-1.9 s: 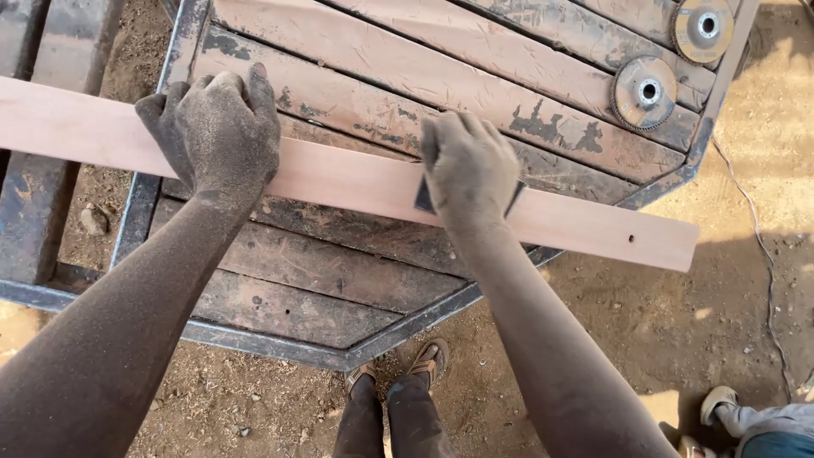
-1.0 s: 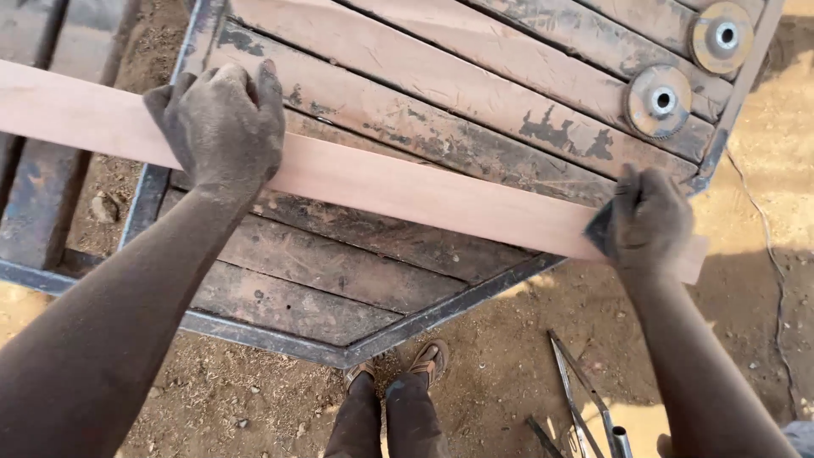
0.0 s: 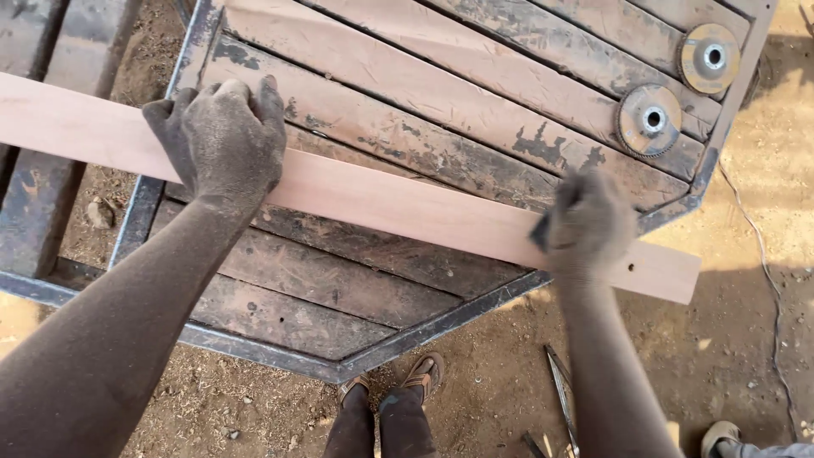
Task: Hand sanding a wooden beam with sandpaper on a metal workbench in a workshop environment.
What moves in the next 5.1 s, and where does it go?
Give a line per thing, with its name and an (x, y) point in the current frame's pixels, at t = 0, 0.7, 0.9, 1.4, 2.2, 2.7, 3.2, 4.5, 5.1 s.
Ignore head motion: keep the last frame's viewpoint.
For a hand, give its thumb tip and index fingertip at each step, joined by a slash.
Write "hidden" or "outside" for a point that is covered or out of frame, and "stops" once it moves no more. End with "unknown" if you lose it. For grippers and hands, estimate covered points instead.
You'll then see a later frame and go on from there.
long pinkish wooden beam: (261, 172) (261, 163) (251, 160) (230, 164) (219, 169) (250, 217) (257, 228) (244, 226) (232, 225)
dark sandpaper piece: (560, 233) (605, 241) (366, 189) (430, 203) (495, 235) (527, 222) (275, 230) (254, 200) (248, 194)
left hand: (266, 75)/(254, 121) (259, 76)/(266, 112) (242, 67)/(255, 82) (56, 22)/(55, 70) (126, 85)/(100, 82) (188, 246)/(199, 166) (172, 170)/(162, 189) (79, 133)/(75, 162) (59, 129)/(61, 161)
right hand: (568, 166)/(570, 198) (630, 176)/(627, 213) (322, 114)/(348, 137) (439, 156)/(423, 165) (510, 167)/(516, 216) (537, 145)/(542, 199) (209, 163)/(230, 180) (193, 144)/(225, 158) (188, 130)/(219, 148)

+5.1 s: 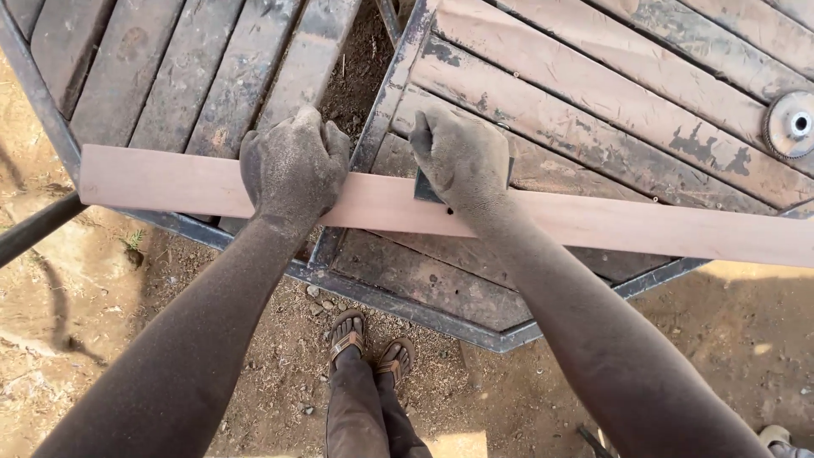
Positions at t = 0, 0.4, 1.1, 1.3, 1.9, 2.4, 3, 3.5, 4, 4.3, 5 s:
long pinkish wooden beam: (450, 209) (449, 210) (446, 208) (465, 211) (441, 215) (448, 214) (462, 217) (476, 217) (464, 207) (469, 212) (471, 218)
dark sandpaper piece: (455, 182) (556, 204) (436, 193) (437, 194) (374, 203) (450, 205) (381, 198) (283, 182) (482, 205) (329, 169) (311, 170)
left hand: (325, 120)/(316, 148) (328, 123)/(319, 144) (287, 125)/(271, 125) (176, 121)/(167, 132) (98, 96)/(140, 143) (51, 108)/(110, 146) (207, 234)/(169, 150) (224, 214)/(191, 156) (227, 217)/(183, 151) (224, 221)/(184, 154) (221, 220)/(191, 154)
right hand: (417, 124)/(431, 141) (551, 149)/(552, 160) (409, 128)/(431, 149) (410, 131)/(435, 151) (350, 152)/(357, 163) (433, 152)/(449, 170) (353, 138)/(373, 157) (216, 131)/(236, 147) (475, 141)/(492, 167) (285, 104)/(302, 133) (274, 111)/(291, 133)

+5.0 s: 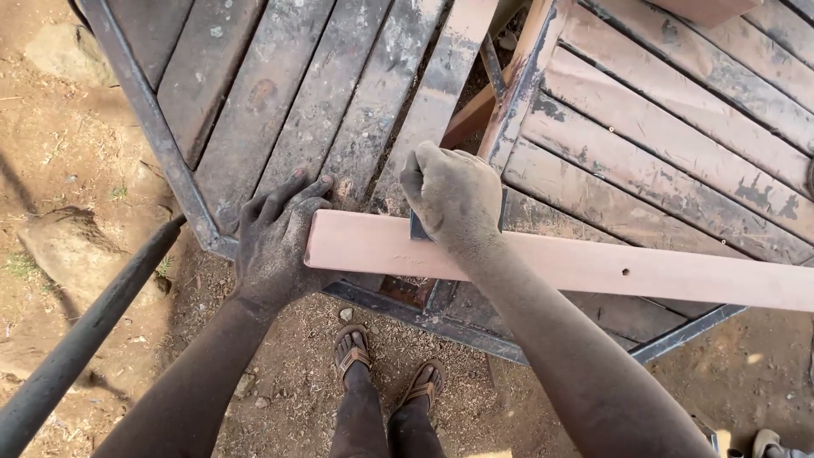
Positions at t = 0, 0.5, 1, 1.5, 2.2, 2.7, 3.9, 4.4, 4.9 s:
long pinkish wooden beam: (626, 270) (597, 262) (597, 260) (596, 265) (604, 267) (593, 264) (616, 258) (603, 259) (613, 264)
dark sandpaper piece: (448, 216) (475, 227) (499, 235) (377, 236) (326, 253) (497, 243) (426, 234) (521, 246) (601, 246)
right hand: (413, 160)/(427, 180) (455, 179)/(464, 195) (481, 178)/(501, 202) (327, 175)/(354, 195) (258, 191)/(288, 201) (486, 190)/(494, 206) (387, 175)/(401, 190) (508, 197)/(518, 209) (605, 187)/(613, 217)

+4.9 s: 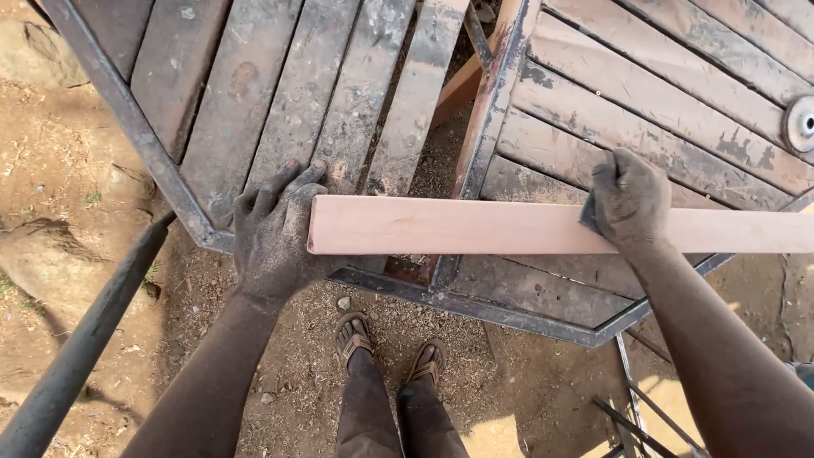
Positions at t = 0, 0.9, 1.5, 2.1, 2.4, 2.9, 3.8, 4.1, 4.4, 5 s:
long pinkish wooden beam: (626, 229) (628, 230) (618, 228) (613, 241) (602, 240) (610, 241) (603, 256) (615, 250) (620, 253) (551, 251)
dark sandpaper piece: (604, 215) (474, 239) (489, 241) (529, 216) (395, 208) (441, 219) (333, 202) (344, 201) (363, 203) (459, 191)
left hand: (355, 243)/(334, 190) (366, 250)/(330, 188) (362, 241)/(329, 189) (355, 241)/(320, 181) (346, 244)/(316, 180) stops
right hand: (606, 157)/(614, 186) (434, 175)/(444, 200) (482, 174)/(494, 206) (520, 156)/(541, 177) (359, 145)/(382, 165) (421, 161)/(444, 176) (301, 167)/(322, 166) (308, 202)/(318, 159) (334, 197)/(354, 165) (421, 205)/(445, 159)

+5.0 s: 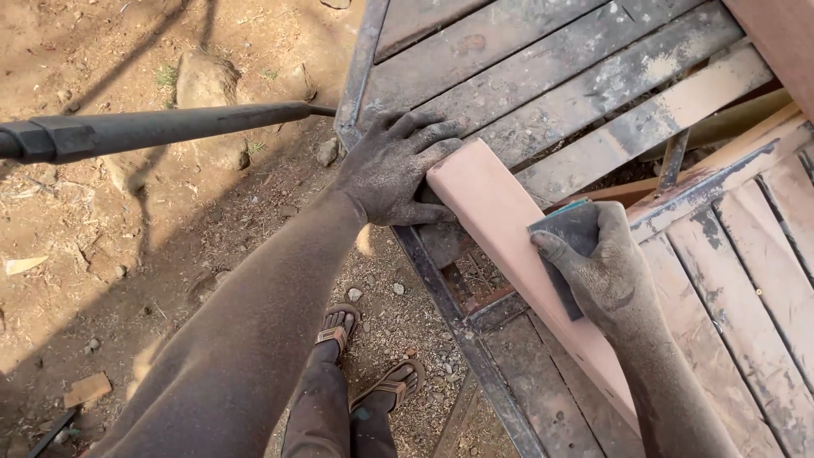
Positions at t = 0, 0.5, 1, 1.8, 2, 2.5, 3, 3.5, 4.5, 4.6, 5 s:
long pinkish wooden beam: (617, 375) (608, 357) (586, 340) (583, 341) (545, 302) (721, 451) (684, 444) (694, 439) (714, 438) (714, 437) (705, 435)
dark sandpaper piece: (568, 252) (549, 228) (520, 188) (521, 214) (479, 163) (456, 162) outside (488, 165) (516, 204) (518, 208) (530, 224)
left hand: (448, 219)/(463, 146) (453, 221)/(467, 145) (451, 226)/(466, 148) (454, 226)/(460, 149) (453, 221)/(456, 151) (453, 227)/(457, 146) (443, 224)/(457, 147) (452, 224)/(464, 133) (456, 212)/(464, 141) (451, 211)/(460, 138) (440, 202)/(456, 139)
right hand: (528, 234)/(575, 219) (509, 208)/(552, 205) (479, 165)/(515, 162) (478, 201)/(528, 183) (444, 152)/(486, 133) (422, 162)/(464, 114) outside (463, 156)/(524, 109) (798, 434)/(810, 420) (743, 367)/(784, 355) (483, 113)/(540, 101)

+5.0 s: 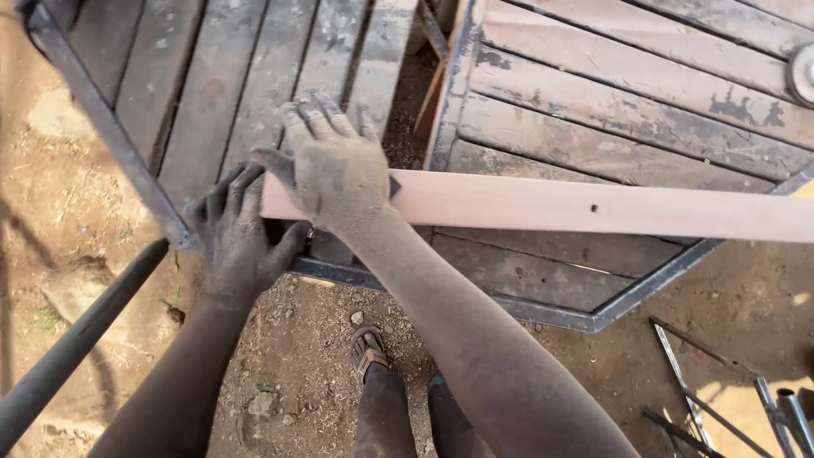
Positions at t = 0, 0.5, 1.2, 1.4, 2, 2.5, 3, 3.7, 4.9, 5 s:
long pinkish wooden beam: (594, 207) (535, 220) (525, 219) (524, 215) (522, 221) (505, 220) (505, 223) (512, 220) (524, 213) (526, 213)
dark sandpaper piece: (369, 188) (630, 225) (654, 217) (661, 215) hidden hidden (753, 234) (733, 238) hidden hidden
left hand: (306, 229)/(269, 179) (516, 164)/(489, 162) (511, 153)/(481, 176) (501, 152)/(474, 183) (497, 160)/(476, 176) (484, 159)/(476, 186) (487, 161)/(463, 184) (488, 160)/(466, 185) (494, 159)/(475, 181) (496, 157)/(478, 178)
right hand: (254, 156)/(286, 106) (586, 171)/(587, 143) (751, 161)/(764, 140) (640, 178)/(607, 146) (783, 165)/(778, 148) outside (698, 197)/(704, 154) (683, 181)/(697, 145) outside outside

